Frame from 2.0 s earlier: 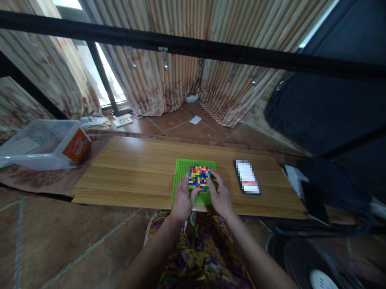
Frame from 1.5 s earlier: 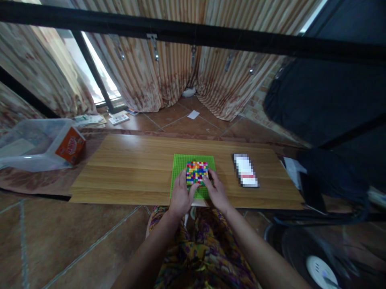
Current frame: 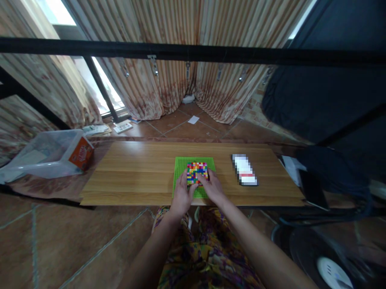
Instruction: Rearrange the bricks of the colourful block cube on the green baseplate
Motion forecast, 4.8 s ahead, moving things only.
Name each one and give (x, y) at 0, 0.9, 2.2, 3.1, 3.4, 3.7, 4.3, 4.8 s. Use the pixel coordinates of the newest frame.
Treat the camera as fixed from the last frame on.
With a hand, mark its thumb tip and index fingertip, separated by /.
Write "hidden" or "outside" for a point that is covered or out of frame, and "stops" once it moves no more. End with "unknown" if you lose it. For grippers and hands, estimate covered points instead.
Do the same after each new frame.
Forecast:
right hand: (198, 174)/(200, 170) (203, 172)/(202, 165) (208, 182)/(206, 166) (206, 185)/(206, 170) (205, 185)/(205, 170) (205, 185)/(206, 170) (204, 185)/(204, 171) (202, 186)/(205, 170)

